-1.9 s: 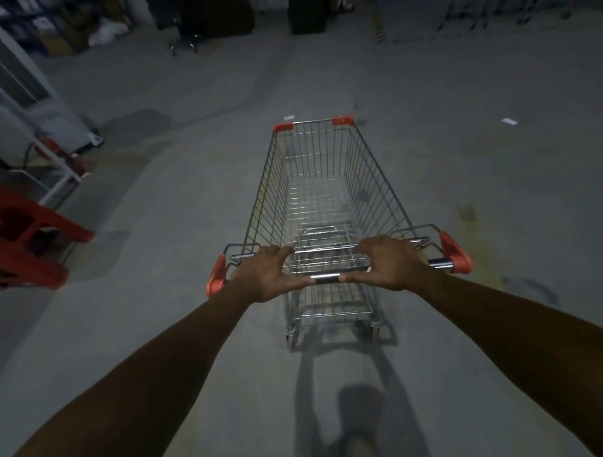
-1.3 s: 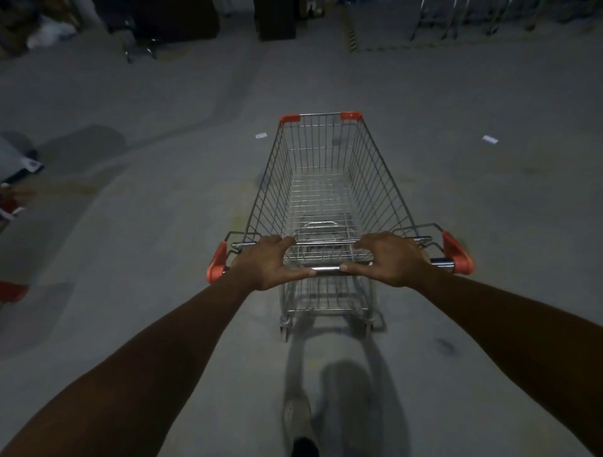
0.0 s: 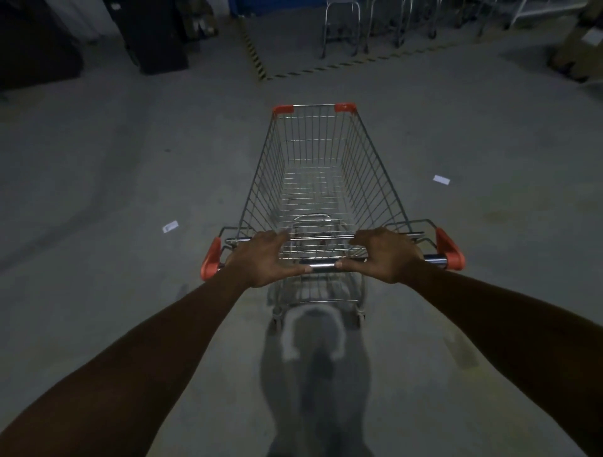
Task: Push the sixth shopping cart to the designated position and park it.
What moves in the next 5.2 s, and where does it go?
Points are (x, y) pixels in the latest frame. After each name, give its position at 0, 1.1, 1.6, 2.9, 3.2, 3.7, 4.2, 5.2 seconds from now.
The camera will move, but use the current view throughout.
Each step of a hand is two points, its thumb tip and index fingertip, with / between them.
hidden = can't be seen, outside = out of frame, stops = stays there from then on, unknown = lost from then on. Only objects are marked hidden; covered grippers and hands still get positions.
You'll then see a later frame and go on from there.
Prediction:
wire shopping cart with red corners: (316, 191) (320, 33) (329, 6) outside outside outside outside outside
left hand: (309, 268)/(291, 234) (312, 69)/(305, 69) (323, 34)/(315, 38) outside outside outside outside outside
right hand: (335, 263)/(348, 244) (326, 65)/(340, 77) (335, 28)/(345, 43) outside outside outside outside outside

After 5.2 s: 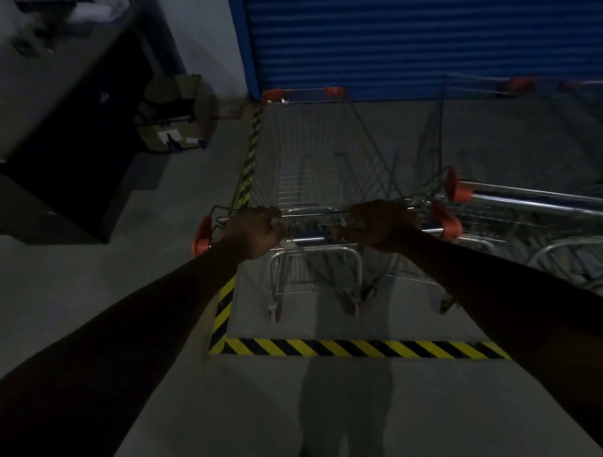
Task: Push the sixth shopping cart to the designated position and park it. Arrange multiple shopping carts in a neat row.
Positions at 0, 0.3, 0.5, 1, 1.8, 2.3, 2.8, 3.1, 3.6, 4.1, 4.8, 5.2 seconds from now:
wire shopping cart with red corners: (313, 170) (310, 130) (310, 112) (313, 105) (316, 134) (314, 139) (306, 144) (297, 195) (297, 195) (297, 195) hidden hidden
left hand: (282, 220)/(277, 220) (283, 178)/(283, 174) (286, 160)/(286, 158) (289, 148)/(288, 148) (290, 189)/(288, 185) (286, 192)/(284, 190) (284, 199)/(275, 213) (280, 217)/(284, 213) (484, 363)/(545, 320) unknown
right hand: (334, 229)/(353, 227) (333, 179)/(346, 181) (332, 154)/(349, 160) (332, 149)/(346, 151) (341, 186)/(350, 186) (334, 189)/(348, 192) (339, 212)/(357, 209) (315, 242)/(340, 207) (563, 441)/outside unknown

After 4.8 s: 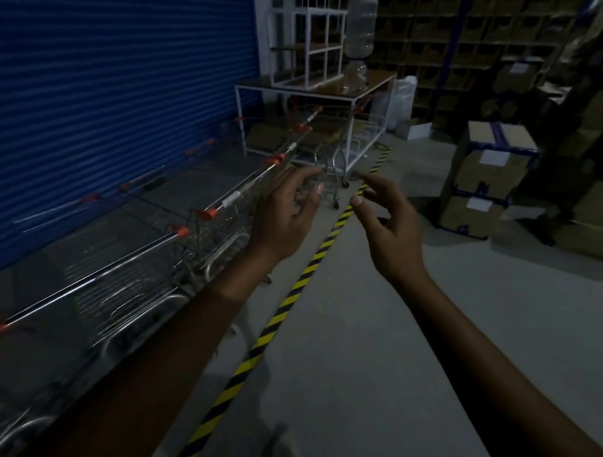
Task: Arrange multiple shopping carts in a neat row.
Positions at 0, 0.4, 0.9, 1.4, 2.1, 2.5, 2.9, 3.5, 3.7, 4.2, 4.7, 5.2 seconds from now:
wire shopping cart with plain chrome handle: hidden hidden (327, 128) (327, 128) (327, 128) (327, 128) (327, 128) (327, 128) (327, 128) (328, 121) (329, 119) (336, 117)
left hand: (317, 183)/(320, 170) (329, 129)/(332, 124) (341, 116)/(344, 114) (369, 105)/(369, 106) (370, 84)/(369, 85) (369, 83)/(369, 84) (376, 82)/(376, 82) (361, 81)/(359, 83) (357, 85)/(355, 86) (363, 102)/(355, 108) (361, 104)/(354, 110) (366, 102)/(356, 110)
right hand: (355, 195)/(360, 173) (354, 140)/(361, 127) (357, 125)/(366, 117) (379, 111)/(386, 103) (376, 87)/(381, 80) (375, 86)/(379, 80) (382, 83)/(384, 81) (367, 84)/(367, 82) (362, 88)/(361, 86) (362, 102)/(358, 101) (364, 102)/(362, 106) (368, 104)/(364, 106)

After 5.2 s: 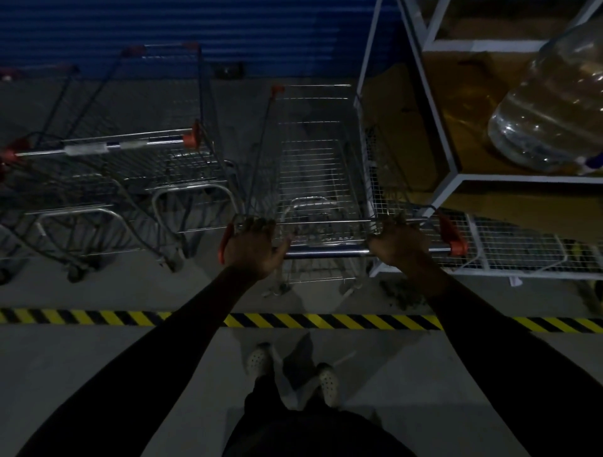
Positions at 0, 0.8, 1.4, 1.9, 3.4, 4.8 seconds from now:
wire shopping cart with plain chrome handle: (322, 176) (332, 193) (335, 197) (334, 198) (352, 198) (352, 198)
wire shopping cart with labelled handle: (130, 124) (130, 124) (130, 124) (130, 124) (143, 116) (184, 128)
left hand: (289, 235)/(272, 222) (273, 267)/(261, 250) (273, 273)/(261, 256) (275, 280)/(263, 260) (58, 151)/(57, 139) (92, 147)/(95, 132)
right hand: (367, 238)/(384, 226) (361, 274)/(381, 255) (364, 282)/(381, 263) (367, 285)/(383, 266) (129, 142)/(159, 124) (156, 139)/(178, 137)

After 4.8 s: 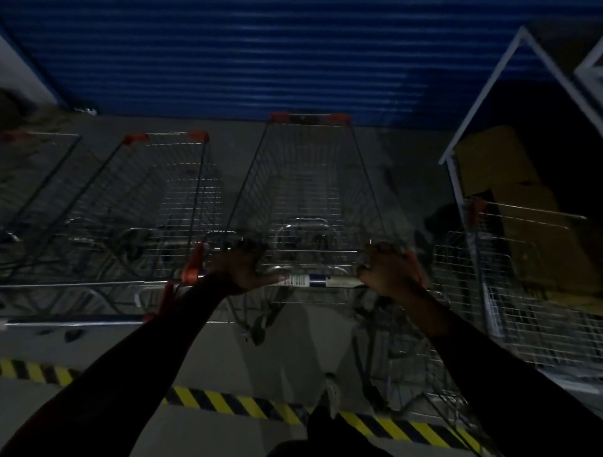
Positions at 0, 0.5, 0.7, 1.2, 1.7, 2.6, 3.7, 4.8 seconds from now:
wire shopping cart with plain chrome handle: (518, 302) (518, 302) (518, 302) (518, 302) (518, 302) (518, 302) (529, 315) (489, 302)
wire shopping cart with labelled handle: (306, 203) (308, 260) (306, 282) (311, 327) (337, 379) (341, 404) (378, 448) (388, 455)
left hand: (282, 276)/(272, 245) (274, 351)/(265, 306) (267, 385)/(258, 331) outside/(258, 378) outside/(267, 435) outside/(273, 456) outside outside
right hand: (357, 267)/(364, 254) (367, 343)/(377, 327) (367, 380)/(377, 356) (377, 441)/(386, 403) outside outside outside outside

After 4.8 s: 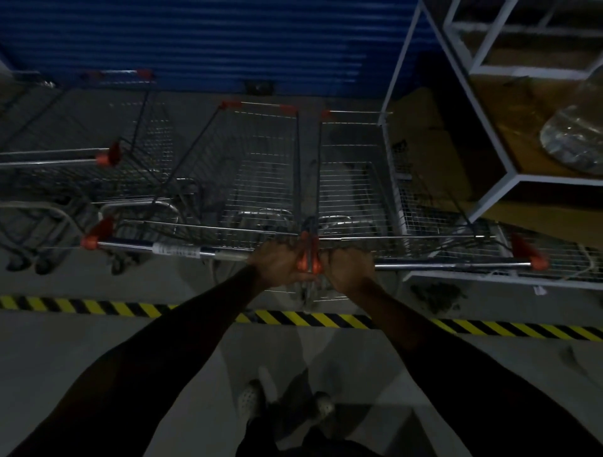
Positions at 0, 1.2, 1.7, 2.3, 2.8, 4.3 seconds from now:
left hand: (315, 274)/(305, 231) (314, 266)/(305, 220) (314, 267)/(309, 225) (317, 273)/(306, 226) (315, 275)/(304, 229) (305, 267)/(298, 241)
right hand: (322, 252)/(330, 261) (330, 240)/(343, 258) (333, 243)/(344, 257) (333, 245)/(346, 261) (335, 250)/(346, 257) (333, 232)/(335, 237)

